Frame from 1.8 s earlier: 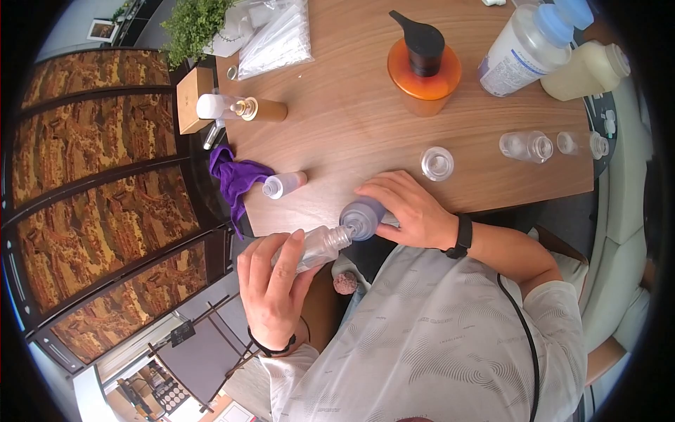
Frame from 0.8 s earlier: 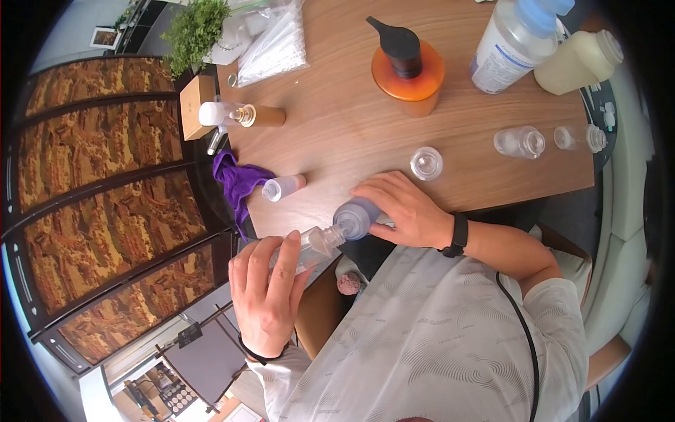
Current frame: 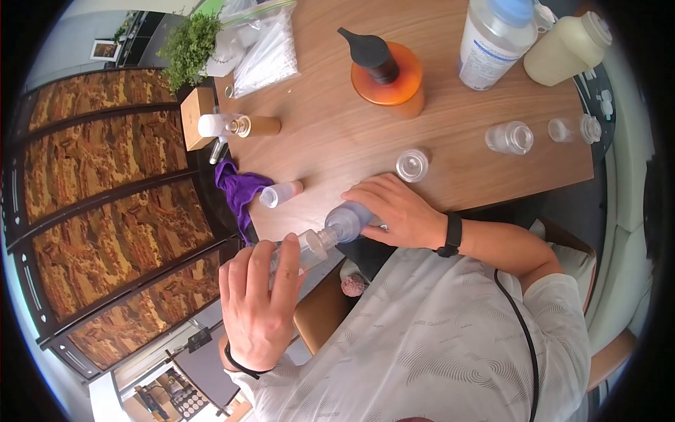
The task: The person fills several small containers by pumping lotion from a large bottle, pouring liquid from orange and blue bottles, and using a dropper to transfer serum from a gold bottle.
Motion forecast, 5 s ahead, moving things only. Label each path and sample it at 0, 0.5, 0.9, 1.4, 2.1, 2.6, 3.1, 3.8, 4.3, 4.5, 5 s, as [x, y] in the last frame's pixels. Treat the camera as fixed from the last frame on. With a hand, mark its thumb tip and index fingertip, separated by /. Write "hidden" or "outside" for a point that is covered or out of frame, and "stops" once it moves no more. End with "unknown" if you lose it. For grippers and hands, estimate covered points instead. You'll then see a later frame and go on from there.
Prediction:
small clear bottle: [303, 252] [308, 250] [312, 247] [308, 251] [299, 242] [319, 224] [331, 189] [339, 185] stops
translucent blue bottle: [349, 219] [349, 220] [350, 219] [354, 217] [336, 173] [316, 111] stops
gold serum bottle: [262, 127] [262, 127] [262, 127] [262, 127] [262, 127] [262, 127] [262, 127] [262, 127] [262, 127] [255, 125] [251, 152]
dropper cap with gold collar: [234, 127] [234, 127] [234, 127] [234, 127] [234, 127] [234, 127] [234, 127] [234, 127] [234, 127] [234, 127] [236, 157]
left hand: [299, 276]/[290, 239] [297, 275]/[292, 238] [290, 277]/[293, 237] [306, 268]/[286, 243] [314, 247]/[287, 230] [330, 232]/[308, 211] [341, 201]/[319, 181] [332, 230]/[298, 210] [257, 155]/[230, 133] [263, 136]/[245, 116] [262, 164]/[252, 143]
right hand: [367, 231]/[345, 195] [366, 231]/[345, 195] [365, 229]/[344, 196] [364, 229]/[345, 198] [333, 192]/[334, 155] [321, 140]/[325, 97] [365, 208]/[358, 174] [377, 217]/[374, 211] [368, 233]/[382, 235] [370, 242]/[374, 239] [271, 340]/[261, 325]

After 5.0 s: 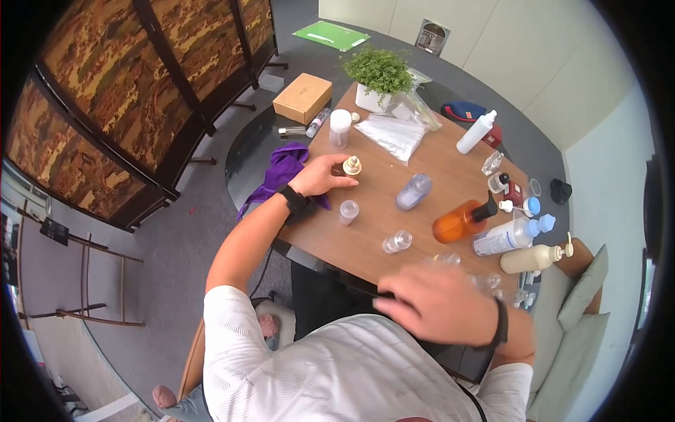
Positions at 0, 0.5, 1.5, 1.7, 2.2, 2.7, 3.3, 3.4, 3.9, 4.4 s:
gold serum bottle: [345, 169] [343, 174] [344, 174] [347, 175] [348, 183] [350, 180] [354, 212] stops
dropper cap with gold collar: [353, 164] [347, 166] [346, 168] [346, 167] [351, 170] [352, 172] [357, 205] [356, 206] [357, 198] [375, 189]
small frosted pinkish bottle: [348, 212] [348, 212] [348, 212] [348, 212] [348, 212] [349, 212] [331, 223] [328, 225] [326, 223] [328, 218]
left hand: [355, 185]/[356, 166] [351, 188]/[353, 167] [353, 189]/[353, 170] [353, 191]/[353, 169] [325, 198]/[332, 168] [359, 221]/[350, 200] [342, 232]/[330, 210] [339, 234]/[326, 213] [335, 233]/[324, 212] [331, 228]/[330, 203]
right hand: [382, 303]/[387, 285] [345, 170]/[359, 159] [350, 172]/[349, 159] [353, 170]/[347, 159] [356, 175]/[351, 164] [356, 178]/[352, 168] [358, 215]/[360, 202] [357, 218]/[360, 205] [362, 213]/[360, 201] [385, 209]/[379, 191]

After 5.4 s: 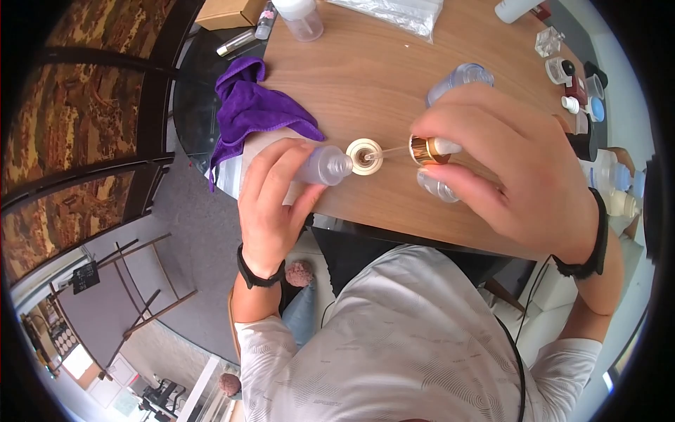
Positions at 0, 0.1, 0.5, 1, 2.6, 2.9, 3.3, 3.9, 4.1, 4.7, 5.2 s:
dropper cap with gold collar: [426, 150] [423, 151] [428, 156] [426, 161] [462, 166] [463, 167] [465, 168] [469, 168] [469, 168] [472, 169] [474, 170]
left hand: [318, 184]/[305, 147] [317, 184]/[306, 147] [315, 180]/[306, 143] [317, 181]/[310, 145] [317, 178]/[320, 140] [317, 181]/[322, 141] [318, 180]/[324, 140] stops
right hand: [444, 173]/[431, 137] [441, 173]/[426, 139] [447, 174]/[428, 148] [461, 192]/[442, 170] [481, 179]/[468, 156] [483, 179]/[469, 156] [483, 182]/[472, 157] [485, 180]/[471, 154] [483, 180]/[470, 152] unknown

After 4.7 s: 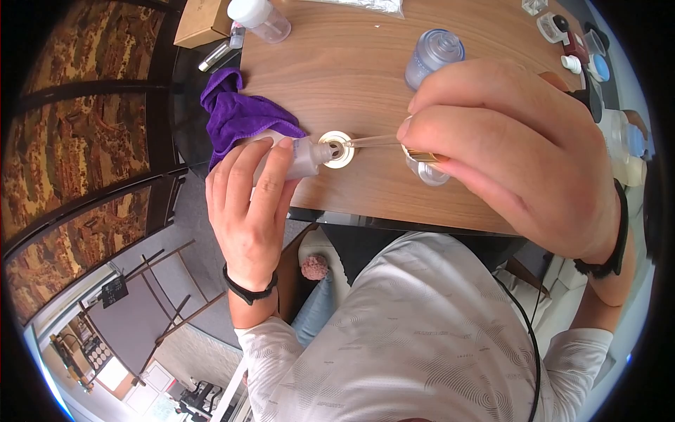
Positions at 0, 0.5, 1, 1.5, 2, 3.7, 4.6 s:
dropper cap with gold collar: [419, 150] [422, 151] [424, 152] [427, 152] [431, 152] [452, 157] [463, 160]
small frosted pinkish bottle: [297, 157] [298, 158] [298, 158] [299, 157] [299, 158] [310, 155] [313, 155]
left hand: [289, 180]/[285, 141] [291, 179]/[287, 140] [289, 180]/[288, 140] [285, 181]/[290, 139] [284, 180]/[292, 139] [289, 177]/[302, 138] [291, 175]/[307, 137]

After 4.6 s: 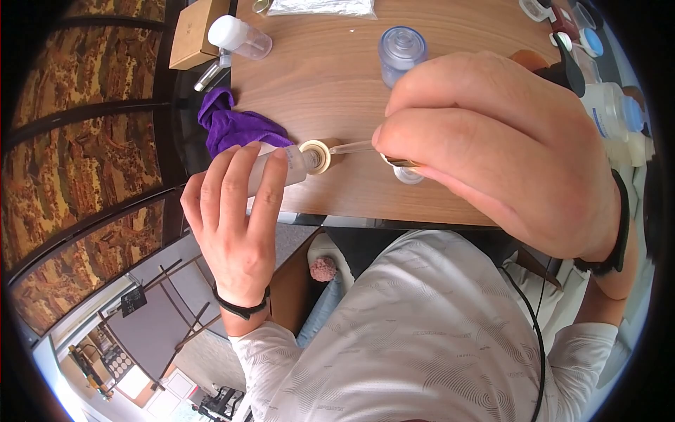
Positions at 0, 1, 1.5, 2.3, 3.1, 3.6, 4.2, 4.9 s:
dropper cap with gold collar: [397, 159] [400, 164] [393, 166] [342, 157] [283, 178] [301, 167] [302, 170] [304, 175]
small frosted pinkish bottle: [286, 166] [286, 166] [284, 165] [273, 173] [256, 156] [261, 122] [293, 64] [294, 72]
left hand: [269, 186]/[277, 150] [268, 187]/[274, 152] [268, 184]/[274, 151] [289, 188]/[261, 161] [276, 172]/[248, 145] [276, 140]/[251, 108] [305, 78]/[287, 50] [284, 176]/[260, 123]
right hand: [422, 163]/[385, 130] [428, 168]/[402, 141] [427, 170]/[391, 143] [378, 163]/[339, 147] [310, 180]/[284, 171] [315, 175]/[292, 166] [312, 177]/[302, 171] [318, 179]/[293, 173]

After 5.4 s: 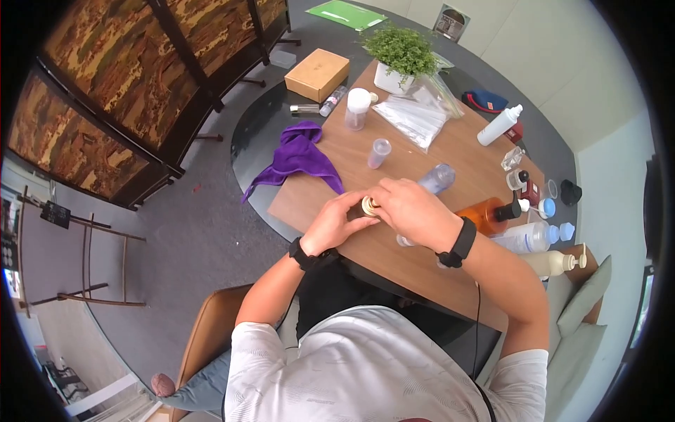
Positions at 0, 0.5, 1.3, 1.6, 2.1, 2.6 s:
gold serum bottle: [362, 209] [362, 207] [361, 209] [362, 208] [350, 198] [352, 199]
dropper cap with gold collar: [373, 204] [374, 200] [373, 202] [373, 203] [356, 193] [351, 189]
left hand: [375, 222]/[372, 196] [375, 223]/[372, 196] [376, 223]/[374, 198] [375, 222]/[373, 197] [361, 213]/[359, 190] [362, 214]/[358, 193]
right hand: [377, 213]/[373, 200] [377, 213]/[384, 197] [376, 210]/[388, 198] [372, 211]/[384, 202] [499, 347]/[502, 334] outside

